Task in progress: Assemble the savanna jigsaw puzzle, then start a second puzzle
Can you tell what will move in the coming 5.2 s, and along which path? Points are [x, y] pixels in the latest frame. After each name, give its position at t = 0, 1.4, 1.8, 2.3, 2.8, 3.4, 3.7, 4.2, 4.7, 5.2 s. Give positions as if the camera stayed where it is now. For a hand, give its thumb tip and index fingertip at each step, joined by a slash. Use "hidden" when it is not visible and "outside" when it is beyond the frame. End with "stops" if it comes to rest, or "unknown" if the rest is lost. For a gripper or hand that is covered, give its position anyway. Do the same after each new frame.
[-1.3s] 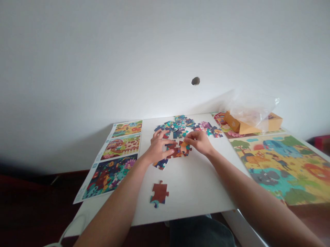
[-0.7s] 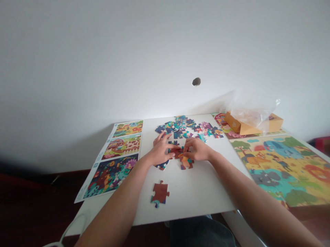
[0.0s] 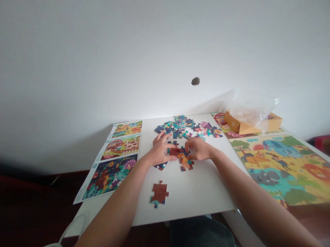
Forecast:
brown puzzle piece with teal tab: [159, 193] [159, 193] [159, 193] [159, 193] [159, 193] [159, 193] [159, 193] [159, 193] [161, 192] [163, 186]
left hand: [176, 159]/[178, 150] [177, 161]/[177, 148] [178, 161]/[180, 150] [181, 162]/[181, 151] [171, 153]/[176, 145] [170, 151]/[174, 145] [168, 151]/[172, 145] [169, 151]/[173, 145] stops
right hand: [189, 157]/[188, 153] [188, 158]/[188, 155] [190, 153]/[187, 152] [187, 159]/[189, 156] [187, 157]/[183, 153] [188, 158]/[183, 154] [181, 158]/[174, 153] [166, 190]/[158, 175] [171, 186]/[164, 179] [171, 184]/[170, 179]

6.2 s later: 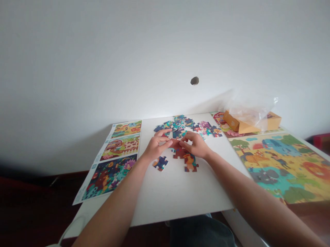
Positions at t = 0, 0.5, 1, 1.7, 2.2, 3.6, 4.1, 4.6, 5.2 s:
brown puzzle piece with teal tab: [176, 144] [177, 143] [181, 134] [183, 133] [179, 140] stops
left hand: [172, 142]/[173, 146] [173, 143]/[172, 146] [172, 148]/[177, 142] [176, 152]/[177, 135] [175, 147]/[175, 134] [174, 145]/[175, 139] stops
right hand: [181, 142]/[182, 145] [183, 140]/[183, 143] [188, 132]/[189, 137] [189, 131]/[190, 136] [185, 136]/[187, 140] [187, 133]/[187, 140] stops

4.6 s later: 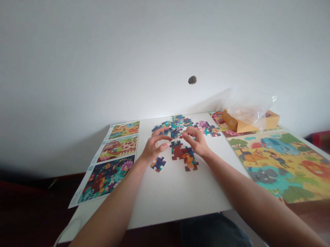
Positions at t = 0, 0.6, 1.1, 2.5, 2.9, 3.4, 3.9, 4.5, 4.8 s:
brown puzzle piece with teal tab: [176, 138] [176, 139] [176, 140] [182, 157] [181, 161] [182, 163] stops
left hand: [168, 144]/[172, 141] [169, 145]/[171, 140] [171, 145]/[171, 134] [171, 162]/[175, 149] [174, 165]/[175, 149] stops
right hand: [183, 134]/[183, 140] [183, 133]/[183, 139] [183, 133]/[183, 137] [179, 148]/[180, 150] [178, 153]/[179, 155] [178, 154]/[179, 156] [178, 154]/[179, 156] [178, 155]/[179, 157] [182, 151]/[181, 153]

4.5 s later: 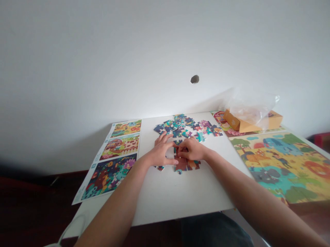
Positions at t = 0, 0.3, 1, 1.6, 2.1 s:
left hand: [177, 164]/[175, 149] [177, 165]/[177, 148] [176, 166]/[179, 156] stops
right hand: [180, 154]/[181, 156] [184, 150]/[183, 152] [187, 153]/[186, 153] [189, 138]/[188, 138] [189, 140]/[188, 140]

